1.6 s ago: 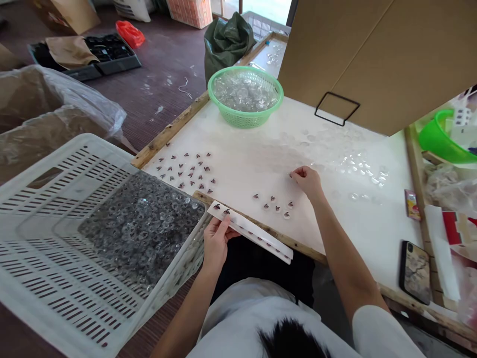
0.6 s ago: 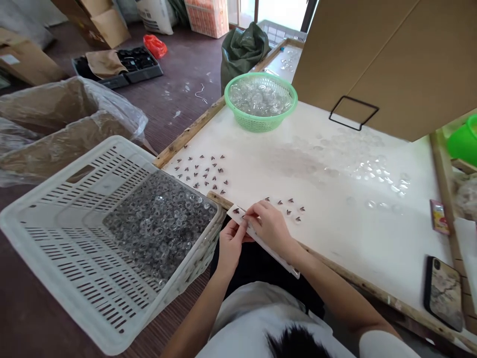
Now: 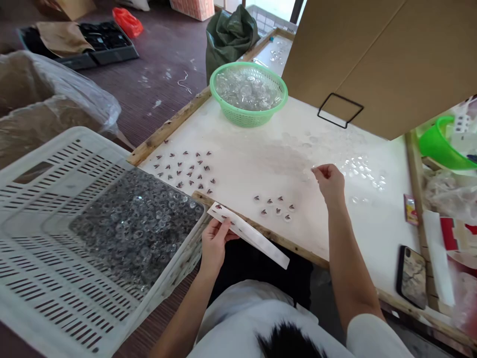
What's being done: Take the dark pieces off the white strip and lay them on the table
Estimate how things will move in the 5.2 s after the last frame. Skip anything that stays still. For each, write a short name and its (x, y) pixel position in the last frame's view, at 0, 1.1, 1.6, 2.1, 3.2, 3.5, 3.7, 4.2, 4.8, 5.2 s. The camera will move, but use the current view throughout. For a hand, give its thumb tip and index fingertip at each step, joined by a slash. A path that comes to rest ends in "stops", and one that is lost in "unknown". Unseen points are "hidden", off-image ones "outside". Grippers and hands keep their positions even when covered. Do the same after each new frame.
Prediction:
white strip with dark pieces: (249, 235) (254, 242) (228, 229) hidden (255, 244) (229, 220) (255, 247) (253, 249) (252, 241) (253, 243)
clear disc with dark piece: (313, 169) (298, 200) hidden hidden (296, 200) (296, 200) (296, 200) (296, 200) hidden hidden
right hand: (314, 170)/(316, 171) (301, 192)/(299, 194) (272, 176)/(272, 173) (275, 177)/(276, 172) (233, 213)/(230, 209) (234, 216)/(231, 217) (236, 217)/(234, 216) (238, 221)/(236, 226) (279, 179)/(282, 181) (275, 182)/(276, 183)

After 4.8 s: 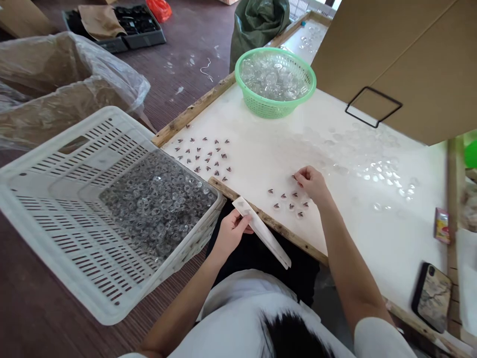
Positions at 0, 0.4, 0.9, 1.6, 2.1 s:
white strip with dark pieces: (262, 232) (263, 234) (260, 234) (250, 239) (247, 230)
left hand: (253, 217)/(253, 215) (253, 218)/(254, 216) (251, 219)/(252, 217) (240, 223)/(241, 220) (235, 215)/(237, 215)
right hand: (295, 174)/(299, 176) (291, 176)/(292, 178) (299, 187)/(295, 178) (224, 176)/(219, 159) (248, 152)/(241, 147)

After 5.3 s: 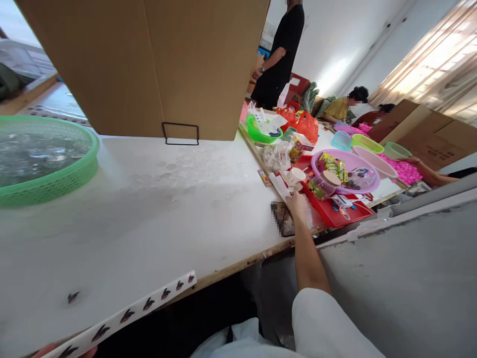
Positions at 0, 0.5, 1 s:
right hand: (289, 197)/(291, 195) (287, 196)/(289, 194) (275, 193)/(281, 190)

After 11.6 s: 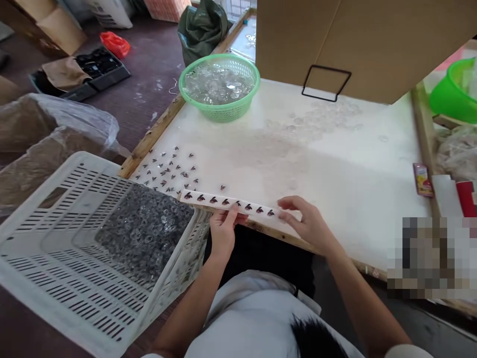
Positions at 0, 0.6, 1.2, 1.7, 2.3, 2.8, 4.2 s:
white strip with dark pieces: (233, 205) (231, 210) (229, 209) (232, 210) (235, 211) (230, 209) (239, 214)
clear disc with dark piece: (279, 207) (283, 215) (321, 201) (326, 202) (332, 202) (332, 202) hidden
left hand: (238, 207)/(238, 206) (239, 211)/(239, 212) (238, 212)/(237, 211) (240, 213)/(240, 213) (247, 216)/(246, 216) (239, 211)/(238, 211) (248, 217)/(248, 217)
right hand: (282, 214)/(280, 207) (286, 219)/(280, 221) (321, 202)/(322, 203) (323, 205)/(327, 199) (282, 222)/(276, 223) (317, 218)/(318, 221) (307, 210)/(307, 213)

